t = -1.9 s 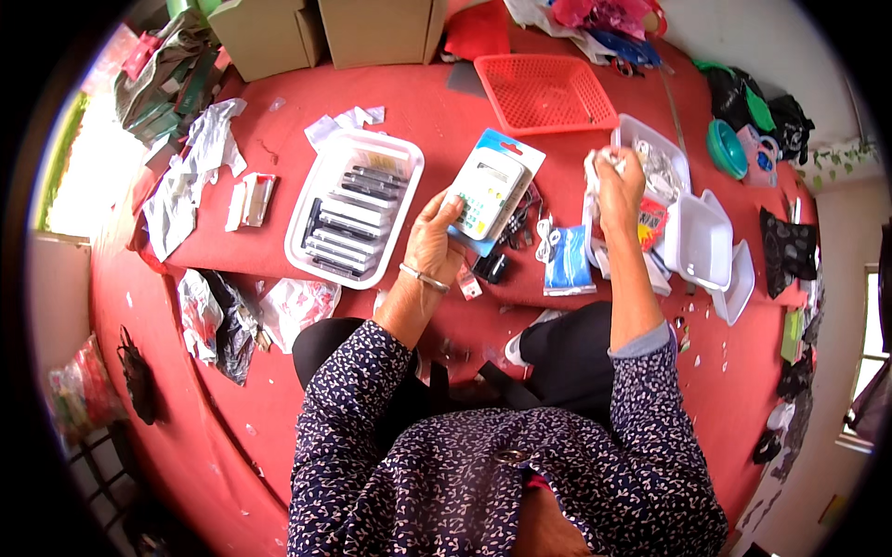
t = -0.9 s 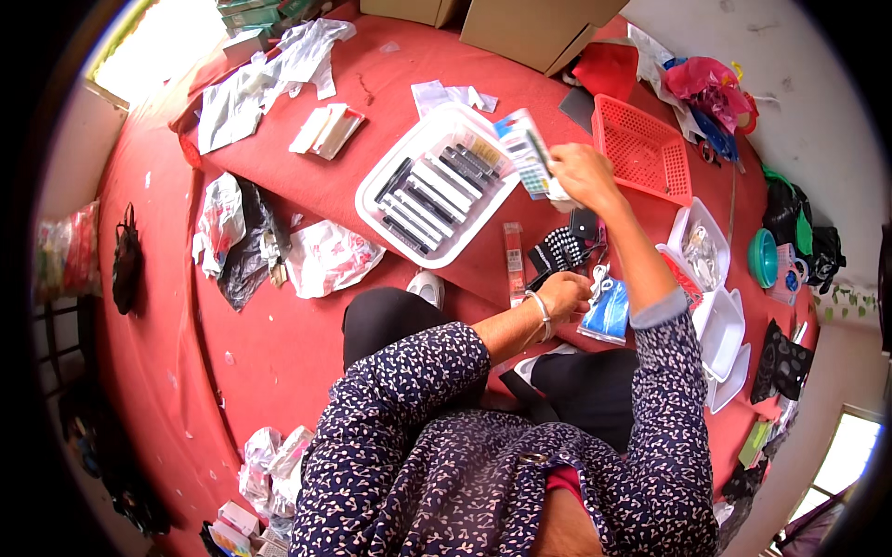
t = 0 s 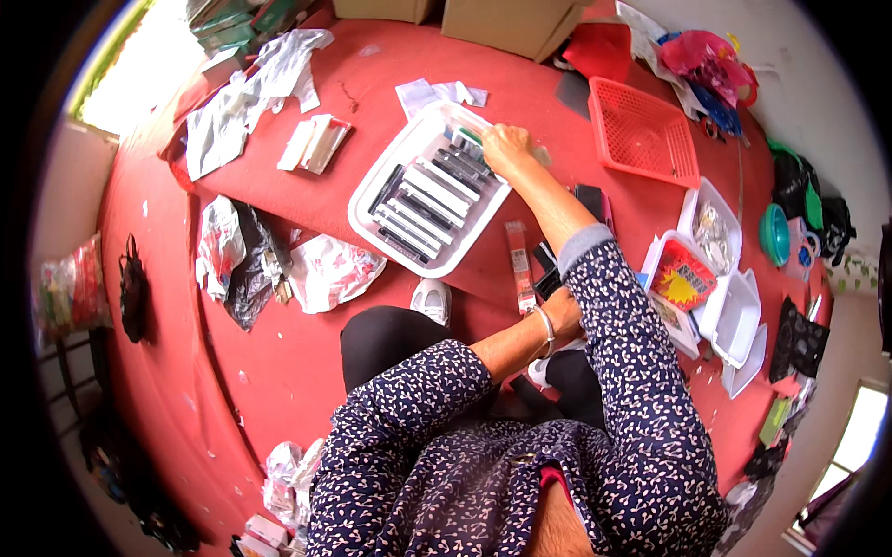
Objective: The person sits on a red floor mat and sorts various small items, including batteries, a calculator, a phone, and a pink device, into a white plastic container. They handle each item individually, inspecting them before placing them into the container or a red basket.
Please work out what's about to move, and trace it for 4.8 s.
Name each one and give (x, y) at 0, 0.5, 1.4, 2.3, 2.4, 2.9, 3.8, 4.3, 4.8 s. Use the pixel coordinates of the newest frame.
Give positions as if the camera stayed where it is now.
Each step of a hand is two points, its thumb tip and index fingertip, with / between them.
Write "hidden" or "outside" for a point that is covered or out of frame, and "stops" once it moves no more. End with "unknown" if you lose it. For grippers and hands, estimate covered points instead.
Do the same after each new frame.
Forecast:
crumpled white cloth: (538, 153) (574, 184) (626, 235) (642, 276) (638, 284) (627, 248) (644, 269) (642, 221) (661, 268)
black folding calculator: (590, 202) (590, 202) (634, 201) (618, 239) (605, 241) (610, 253) (629, 246) (610, 247) (633, 253)
left hand: (592, 320)/(602, 303) (586, 324)/(591, 314) (582, 361)/(578, 357) (584, 236)/(588, 241) (577, 230)/(590, 239) (585, 237)/(600, 246) (610, 260)/(609, 242) (592, 253)/(589, 249) (577, 217)/(601, 242)
right hand: (490, 141)/(492, 143) (497, 132)/(502, 130) (617, 212)/(618, 225) (626, 246)/(634, 257) (623, 245)/(626, 259) (637, 220)/(639, 230) (634, 244)/(633, 226) (652, 206)/(659, 205) (650, 227)/(650, 235)

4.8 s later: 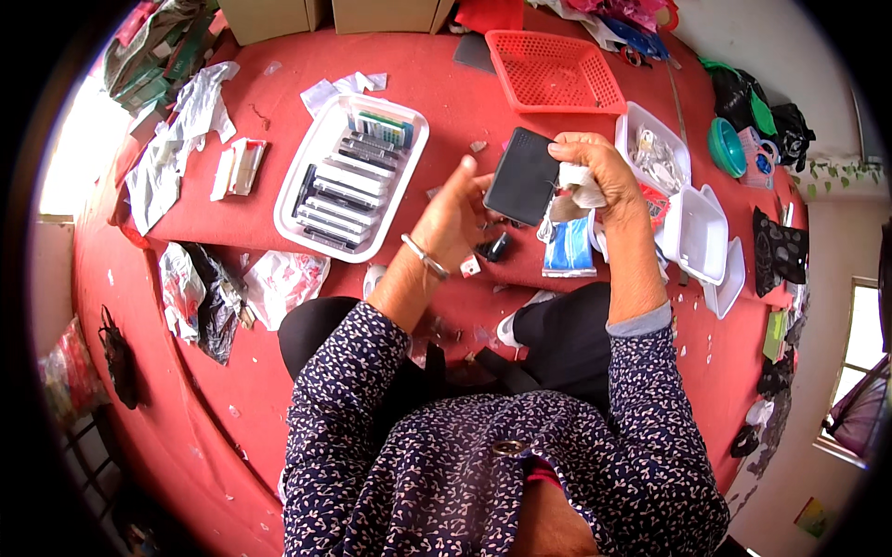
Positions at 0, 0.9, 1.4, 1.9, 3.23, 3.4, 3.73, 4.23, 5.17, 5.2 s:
crumpled white cloth: (577, 189) (536, 150) (538, 214) (537, 201) (591, 163) (544, 166) (542, 196) (525, 195) (430, 165) (430, 165)
black folding calculator: (524, 177) (480, 179) (496, 189) (503, 193) (509, 201) (502, 193) (482, 178) (483, 185) (381, 130) (381, 130)
left hand: (470, 162)/(508, 182) (455, 169)/(483, 168) (476, 177)/(504, 178) (490, 181)/(517, 186) (478, 178)/(534, 184) (465, 171)/(518, 174) (445, 168)/(497, 162) (447, 164)/(501, 164) (472, 193)/(483, 200) (473, 194)/(483, 200)
right hand: (552, 151)/(555, 159) (547, 135)/(551, 131) (515, 164)/(490, 157) (516, 176)/(505, 158) (598, 122)/(597, 128) (543, 146)/(546, 143) (538, 177)/(530, 151) (520, 167)/(497, 149) (404, 129)/(412, 125) (403, 128)/(411, 125)

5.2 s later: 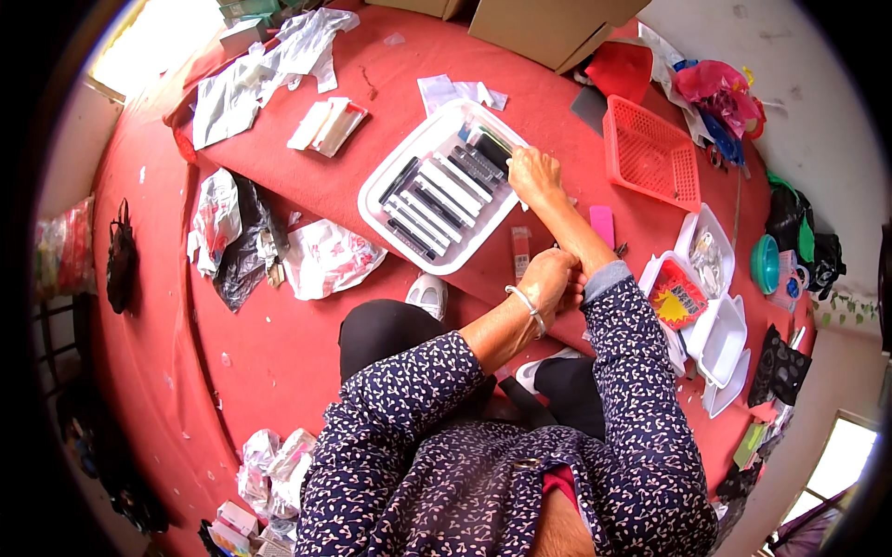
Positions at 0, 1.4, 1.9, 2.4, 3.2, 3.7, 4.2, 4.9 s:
crumpled white cloth: (524, 203) (523, 108) (588, 196) (629, 266) (593, 244) (648, 254) (635, 286) (630, 284)
black folding calculator: (492, 152) (448, 135) (453, 141) stops
pink flip-cover calculator: (601, 226) (601, 226) (601, 226) (601, 226) (604, 215) (654, 226) (646, 257) (671, 261)
left hand: (574, 256)/(581, 265) (581, 259)/(584, 269) (573, 261)/(582, 273) (517, 185)/(525, 182) (526, 186)/(533, 185) (581, 234)/(570, 219) (614, 286)/(598, 244) (619, 264)/(628, 236)
right hand: (512, 159)/(519, 158) (475, 116)/(469, 116) (499, 101)/(492, 96) (631, 236)/(629, 238) (591, 224)/(606, 221) (653, 220)/(627, 209) (634, 259)/(615, 237) (653, 247)/(625, 229)

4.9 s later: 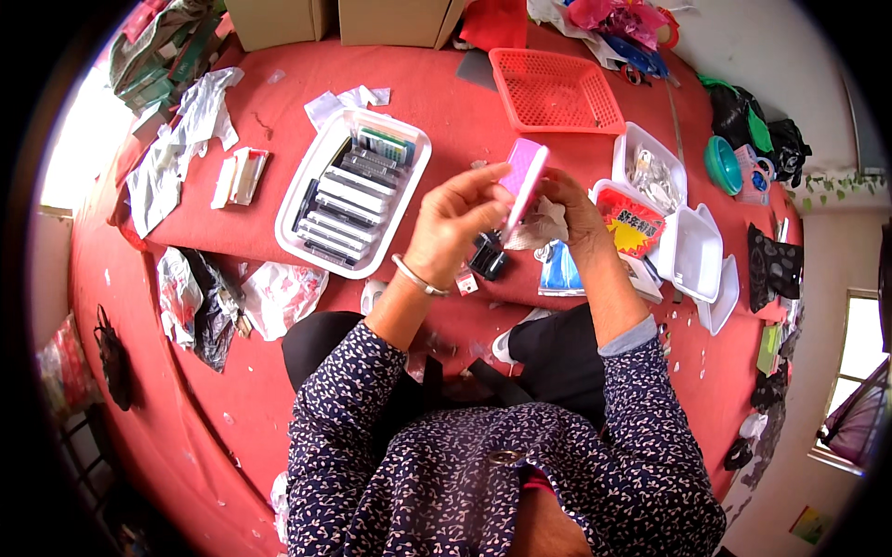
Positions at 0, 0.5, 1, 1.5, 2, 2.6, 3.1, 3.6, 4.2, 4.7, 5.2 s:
crumpled white cloth: (538, 224) (521, 250) (504, 275) (541, 249) (531, 241) (542, 221) (558, 216) (577, 186) (518, 248) (573, 184) (487, 176)
pink flip-cover calculator: (523, 181) (531, 201) (512, 209) (478, 202) (483, 178) (496, 175) (494, 180) (524, 222) (463, 196) (494, 222) (433, 125)
left hand: (505, 207)/(510, 176) (523, 233)/(525, 206) (517, 229)/(481, 135) (460, 174)/(463, 169) (446, 171)/(464, 160) (458, 186)/(490, 168) (482, 194)/(487, 176) (505, 222)/(516, 209) (485, 196)/(489, 177) (509, 226)/(516, 218) (480, 217)/(450, 200)
right hand: (547, 178)/(516, 171) (568, 182)/(487, 176) (530, 195)/(484, 182) (524, 192)/(493, 196) (528, 200)/(508, 178) (533, 170)/(526, 168) (561, 154)/(553, 163) (578, 152)/(586, 138) (508, 194)/(512, 202) (561, 149)/(554, 155) (467, 145)/(475, 148)

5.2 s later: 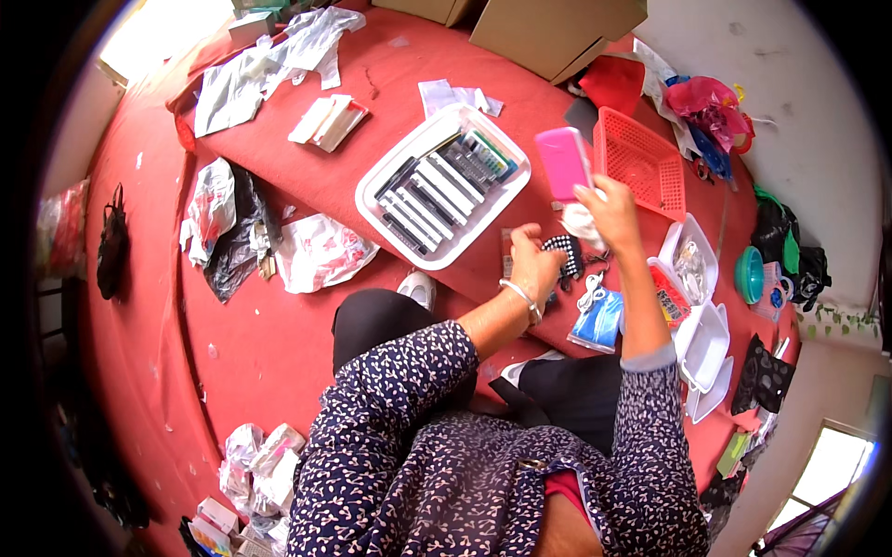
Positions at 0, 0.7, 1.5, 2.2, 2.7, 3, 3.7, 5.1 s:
crumpled white cloth: (583, 224) (504, 200) (502, 181) (619, 284) (567, 297) (569, 292) (547, 310) (615, 289)
pink flip-cover calculator: (564, 163) (483, 152) (483, 147) (487, 155) stops
black battery charger: (547, 298) (547, 298) (547, 298) (547, 298) (547, 298) (547, 298) (542, 295) (635, 258)
left hand: (568, 257)/(542, 231) (561, 290)/(558, 274) (556, 280)/(557, 276) (536, 398)/(524, 387) (525, 396)/(514, 384) (533, 392)/(521, 384) (524, 394)/(516, 385) (562, 242)/(565, 248)
right hand: (578, 191)/(581, 195) (499, 169)/(503, 168) (495, 155)/(510, 148) (621, 258)/(617, 256) (564, 280)/(571, 274) (566, 277)/(571, 272) (540, 295)/(546, 276) (618, 256)/(615, 257)

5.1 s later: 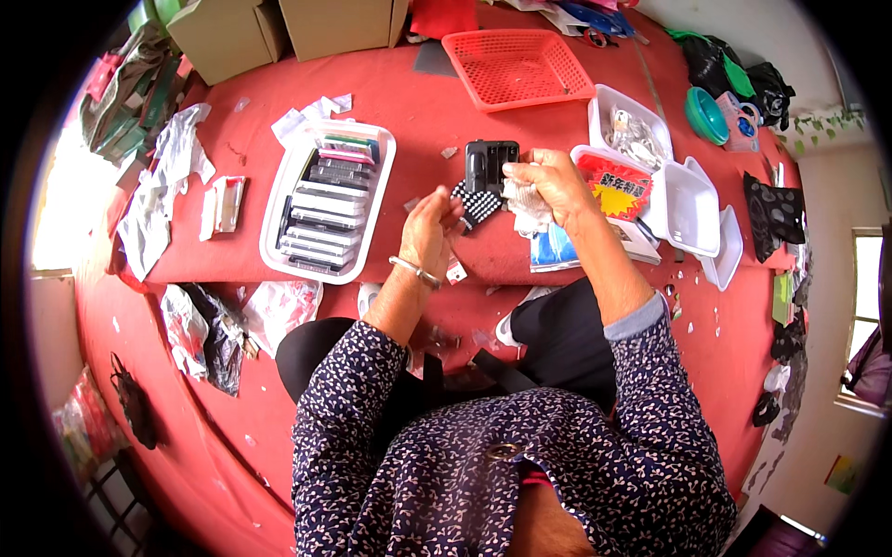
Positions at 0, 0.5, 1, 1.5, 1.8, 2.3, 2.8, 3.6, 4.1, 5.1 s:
crumpled white cloth: (527, 203) (547, 190) (547, 171) (534, 180) (522, 188) (548, 150) (481, 230) (400, 168) (403, 157) (400, 128)
black battery charger: (491, 166) (475, 190) (500, 205) (442, 201) (447, 200) (475, 221) (434, 192) (359, 178) (355, 144) (299, 171)
left hand: (444, 190)/(457, 192) (447, 183)/(474, 173) (477, 191)/(497, 191) (408, 173)/(461, 164) (411, 172)/(454, 155) (450, 187)/(495, 185) (411, 188)/(445, 182) (530, 283)/(527, 281) (531, 308)/(528, 305) (507, 355)/(503, 352)
right hand: (508, 169)/(509, 171) (541, 140)/(537, 155) (532, 133)/(534, 136) (472, 212)/(470, 190) (522, 143)/(518, 148) (543, 119)/(550, 105) (470, 198)/(464, 176) (382, 158)/(366, 159) (375, 140)/(376, 119) (366, 99)/(366, 102)

